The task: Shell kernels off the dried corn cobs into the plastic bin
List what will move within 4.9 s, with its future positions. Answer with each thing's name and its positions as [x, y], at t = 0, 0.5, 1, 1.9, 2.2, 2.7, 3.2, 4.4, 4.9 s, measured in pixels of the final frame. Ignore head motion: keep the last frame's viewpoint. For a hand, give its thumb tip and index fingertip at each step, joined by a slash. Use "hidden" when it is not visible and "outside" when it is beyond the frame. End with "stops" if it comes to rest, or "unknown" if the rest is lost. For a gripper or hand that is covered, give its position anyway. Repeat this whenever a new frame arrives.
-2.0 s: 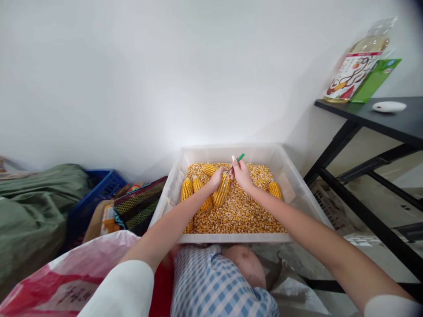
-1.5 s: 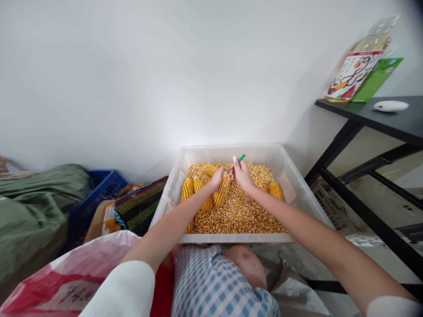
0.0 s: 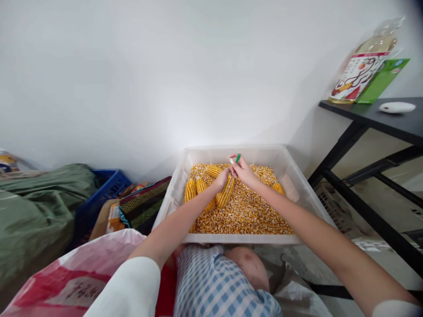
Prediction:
green-handled shelling tool: [235, 165] [228, 181] [245, 160] [244, 163] [245, 164] [243, 167] [234, 176] [239, 174] [239, 175]
right hand: [232, 160]/[229, 160] [228, 179]/[227, 181] [249, 150]/[243, 160] [246, 153]/[241, 164] [252, 153]/[244, 163] [250, 154]/[242, 165] [229, 176]/[234, 177] [233, 174]/[239, 181] [234, 175]/[237, 181]

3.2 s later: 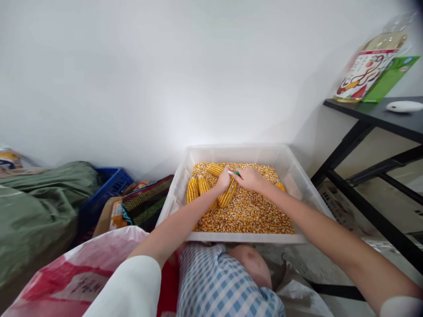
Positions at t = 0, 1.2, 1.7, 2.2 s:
green-handled shelling tool: [237, 174] [241, 173] [241, 173] [246, 165]
left hand: [227, 166]/[233, 172] [235, 171]/[241, 176] [232, 170]/[237, 176] [226, 164]/[236, 170]
right hand: [232, 174]/[236, 175] [235, 172]/[241, 180] [236, 174]/[240, 180] [236, 165]/[238, 169]

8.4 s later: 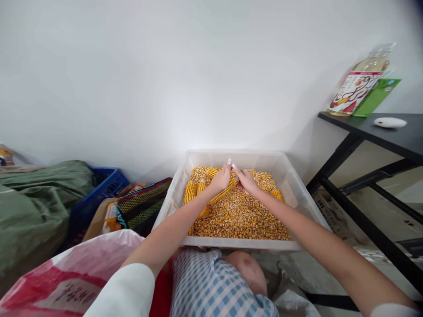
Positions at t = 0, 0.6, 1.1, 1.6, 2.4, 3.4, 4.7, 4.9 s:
dried yellow corn cob: [223, 188] [224, 183] [227, 177] [230, 180] [229, 179] [226, 193] [229, 196] [229, 196]
green-handled shelling tool: [241, 173] [246, 169] [247, 169] [248, 169] [249, 170] [246, 167] [249, 171] [249, 172]
left hand: [229, 164]/[234, 170] [236, 172]/[235, 168] [235, 184]/[235, 177] [237, 187]/[237, 182] [239, 184]/[238, 179] [238, 190]/[236, 182] [241, 195]/[239, 187] [241, 196]/[239, 187]
right hand: [235, 167]/[229, 173] [240, 163]/[236, 172] [242, 163]/[240, 174] [242, 165]/[243, 177] [245, 161]/[243, 172] [248, 156]/[242, 167] [251, 158]/[247, 170] [250, 159]/[246, 171]

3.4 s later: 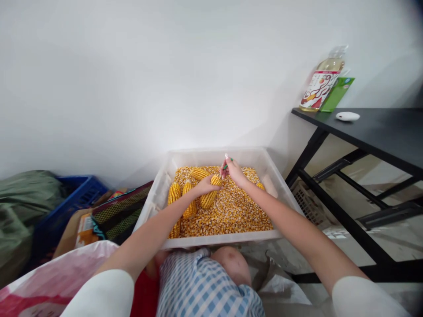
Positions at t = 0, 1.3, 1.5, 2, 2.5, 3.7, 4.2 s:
green-handled shelling tool: [227, 166] [231, 169] [231, 170] [229, 170] [235, 169] [231, 170] [231, 174]
left hand: [222, 188]/[220, 180] [225, 193]/[223, 185] [225, 194]/[224, 186] [227, 195]/[225, 189] [222, 192]/[221, 186] [224, 193]/[221, 188] [225, 196]/[223, 190]
right hand: [228, 154]/[224, 165] [232, 156]/[229, 168] [231, 157]/[228, 169] [226, 161]/[228, 176] [233, 159]/[233, 170] [232, 159]/[230, 170] [231, 161]/[229, 171]

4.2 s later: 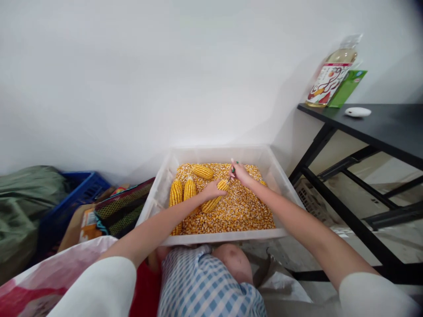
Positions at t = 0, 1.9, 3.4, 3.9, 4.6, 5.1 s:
green-handled shelling tool: [233, 171] [231, 171] [229, 172] [228, 170] [227, 169] [222, 177]
right hand: [233, 158]/[232, 168] [232, 157]/[232, 167] [225, 161]/[227, 172] [227, 159]/[227, 171] [227, 157]/[226, 167] [215, 180]/[215, 177]

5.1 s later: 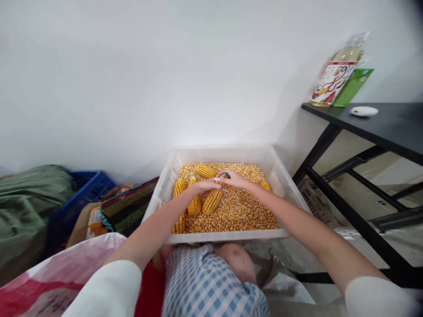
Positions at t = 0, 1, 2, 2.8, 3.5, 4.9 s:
dried yellow corn cob: [213, 197] [211, 202] [218, 176] [228, 176] [229, 178] [226, 176]
green-handled shelling tool: [225, 177] [223, 180] [228, 175] [234, 172] stops
left hand: [225, 191]/[230, 183] [222, 195]/[229, 189] [217, 160]/[219, 160] [212, 168]/[211, 166] [213, 171]/[211, 170] [208, 164]/[206, 167]
right hand: [218, 179]/[218, 177] [217, 183]/[217, 184] [217, 184]/[214, 174] [227, 182]/[225, 174] stops

